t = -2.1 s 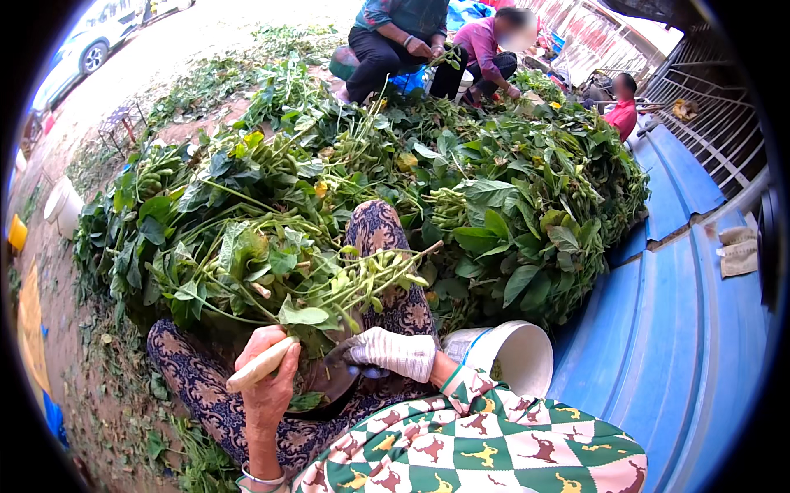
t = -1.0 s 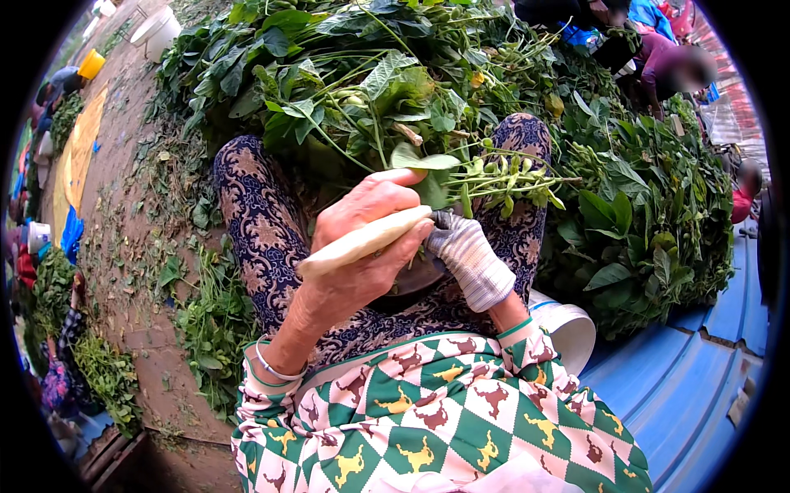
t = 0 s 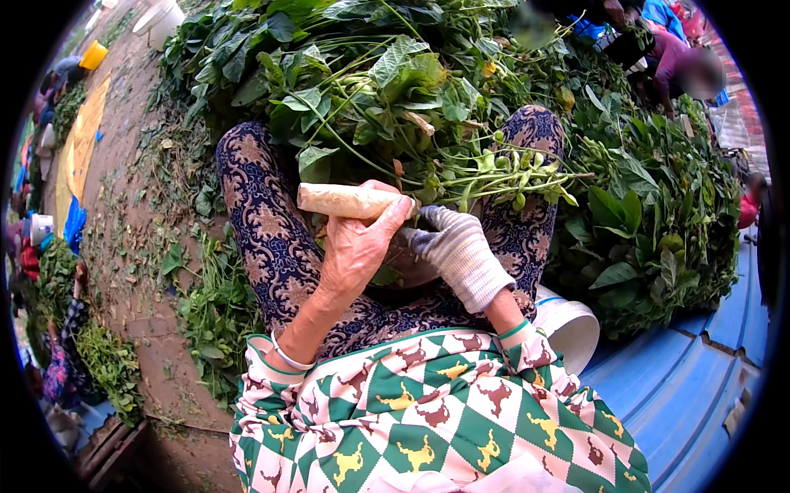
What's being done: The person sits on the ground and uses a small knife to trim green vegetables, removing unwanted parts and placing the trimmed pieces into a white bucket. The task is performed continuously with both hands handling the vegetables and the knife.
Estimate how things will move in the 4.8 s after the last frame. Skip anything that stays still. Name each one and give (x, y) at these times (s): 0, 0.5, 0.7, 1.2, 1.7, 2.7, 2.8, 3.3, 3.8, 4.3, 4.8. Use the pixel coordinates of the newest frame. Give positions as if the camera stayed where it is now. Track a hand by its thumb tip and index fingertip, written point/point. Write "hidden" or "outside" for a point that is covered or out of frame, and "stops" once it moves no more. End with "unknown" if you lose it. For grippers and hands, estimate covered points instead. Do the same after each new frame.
small knife with pale wooden handle: (354, 202) (352, 212) (347, 218) (347, 210) (348, 207) (344, 218) (338, 222) (337, 226) (361, 237) (355, 231) (426, 172)
soybean stalk with green pods: (500, 180) (506, 184) (501, 180) (507, 179) (512, 180) (510, 178) (509, 177) (510, 182) (509, 177) (504, 183) (521, 184)
left hand: (406, 203)/(401, 204) (402, 212)/(397, 214) (392, 215)/(386, 216) (395, 212)/(391, 208) (389, 210)/(384, 208) (382, 217)/(381, 214) (382, 223)/(379, 218) (384, 225)/(379, 222) (400, 226)/(400, 226) (405, 230)/(403, 227) (472, 188)/(472, 179)
right hand: (404, 230)/(414, 218) (405, 232)/(417, 229) (396, 232)/(408, 234) (395, 230)/(399, 239) (417, 223)/(405, 237) (398, 242)/(400, 226) (395, 241)/(401, 230) (394, 236)/(406, 233) (400, 234)/(412, 233) (413, 237)/(410, 243) (425, 221)/(411, 238)

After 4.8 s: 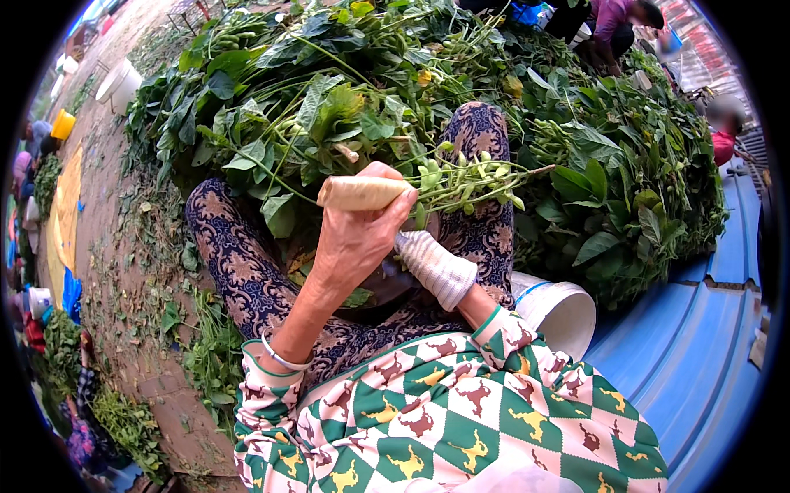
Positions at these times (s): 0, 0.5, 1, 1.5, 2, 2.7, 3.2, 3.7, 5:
small knife with pale wooden handle: (365, 194) (406, 162) (382, 199) (391, 245) (358, 216) (366, 220) (371, 221) (368, 220) (448, 189)
soybean stalk with green pods: (467, 182) (469, 186) (471, 184) (468, 201) (460, 178) (463, 197) (466, 197) (467, 205) (482, 209)
left hand: (412, 198)/(410, 190) (443, 174)/(436, 173) (429, 195)/(426, 193) (424, 237)/(427, 225) (405, 210)/(402, 207) (409, 220)/(404, 219) (411, 222)/(409, 221) (412, 221)/(411, 221) (475, 203)/(470, 197)
right hand: (386, 238)/(378, 256) (385, 253)/(380, 251) (455, 193)/(431, 222) (432, 223)/(425, 240) (417, 231)/(421, 222) (408, 237)/(415, 235) (409, 231)/(412, 239) (424, 215)/(410, 236) (440, 244)/(433, 258)

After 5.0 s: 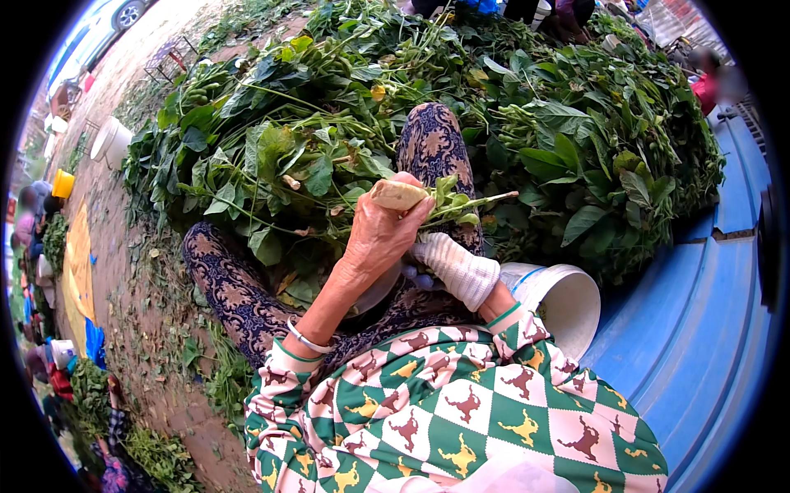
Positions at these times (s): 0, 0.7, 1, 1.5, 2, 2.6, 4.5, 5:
small knife with pale wooden handle: (400, 195) (371, 242) (355, 237) (364, 239) (354, 232) (372, 196) (361, 228) (363, 245)
left hand: (429, 203)/(423, 198) (414, 240)/(411, 233) (397, 230)/(399, 229) (406, 234)/(403, 232) (400, 231)/(398, 232) (411, 205)/(406, 198) (408, 224)/(411, 216) (406, 243)/(410, 234)
right hand: (403, 247)/(401, 262) (423, 250)/(424, 251) (416, 256)/(421, 251) (414, 250)/(419, 252) (429, 239)/(423, 253) (418, 238)/(412, 247) (547, 312)/(551, 314) (425, 242)/(416, 248)

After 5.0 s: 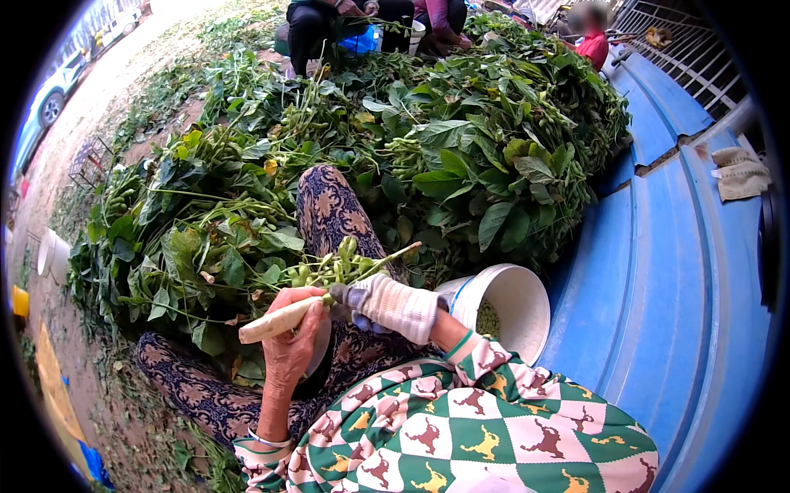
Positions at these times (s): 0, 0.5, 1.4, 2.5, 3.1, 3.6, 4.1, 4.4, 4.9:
small knife with pale wooden handle: (283, 319) (266, 326) (279, 331) (283, 291) (285, 294) (291, 313) (285, 330) (285, 328) (320, 338)
left hand: (319, 305)/(320, 297) (304, 311)/(298, 304) (312, 317)/(309, 317) (316, 284)/(313, 282) (322, 280)/(321, 275) (326, 300)/(324, 295) (318, 313)/(317, 307) (319, 312)/(318, 307) (328, 315)/(324, 314)
right hand: (337, 299)/(334, 306) (326, 309)/(327, 318) (328, 321)/(334, 314) (334, 309)/(333, 323) (335, 303)/(333, 311) (331, 287)/(337, 323) (332, 313)/(339, 313) (332, 316)/(341, 306) (342, 313)/(346, 306)

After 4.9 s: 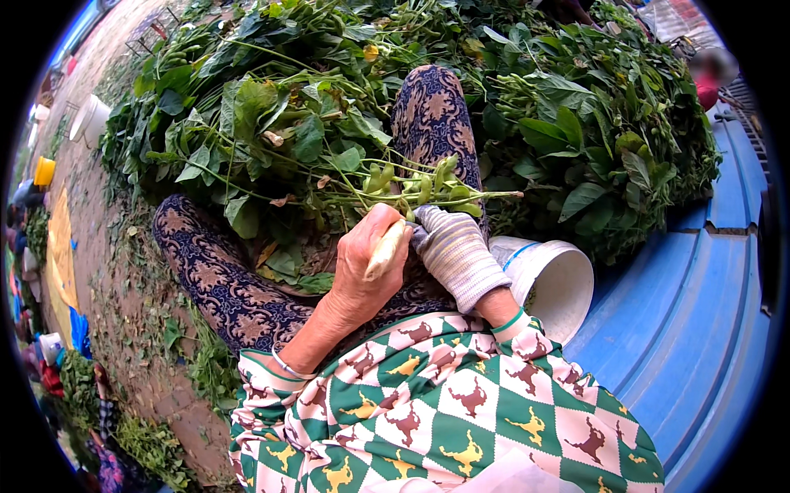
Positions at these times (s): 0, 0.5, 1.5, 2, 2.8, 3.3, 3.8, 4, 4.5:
small knife with pale wooden handle: (386, 249) (359, 233) (373, 236) (366, 236) (367, 244) (273, 142) (301, 113) (306, 156) (340, 184)
soybean stalk with green pods: (426, 190) (429, 192) (429, 191) (428, 195) (434, 191) (422, 153) (414, 155) (421, 146) (417, 143)
left hand: (406, 226)/(401, 223) (404, 226)/(401, 218) (403, 223)/(400, 218) (409, 231)/(406, 227) (388, 221)/(386, 205) (351, 154)/(349, 149) (367, 147)/(361, 141) (368, 145)/(362, 135) (399, 176)/(397, 173)
right hand: (413, 229)/(419, 222) (408, 232)/(418, 226) (406, 228)/(410, 228) (414, 214)/(404, 234) (427, 236)/(411, 239) (462, 173)/(448, 160) (429, 193)/(407, 177) (424, 185)/(415, 174) (442, 181)/(419, 155)

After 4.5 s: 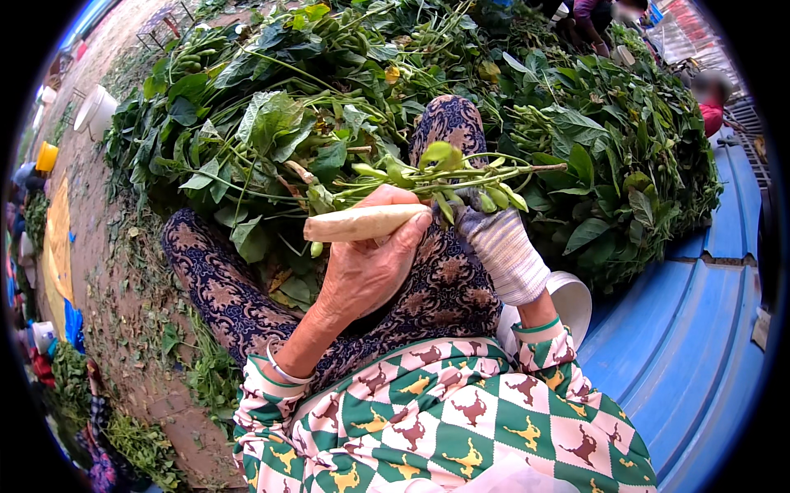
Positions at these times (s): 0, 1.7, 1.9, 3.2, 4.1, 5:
small knife with pale wooden handle: (367, 222) (364, 221) (360, 220) (358, 226) (376, 239) (356, 229)
soybean stalk with green pods: (442, 184) (441, 195) (436, 197) (431, 204) stops
left hand: (426, 219)/(423, 215) (423, 224)/(418, 220) (422, 224)/(417, 219) (418, 224)/(416, 218) (424, 238)/(417, 236) (418, 226)/(412, 223)
right hand: (461, 220)/(441, 193) (430, 239)/(424, 240) (421, 240)/(421, 239) (427, 239)/(427, 235) (436, 237)/(429, 243) (431, 233)/(429, 242)

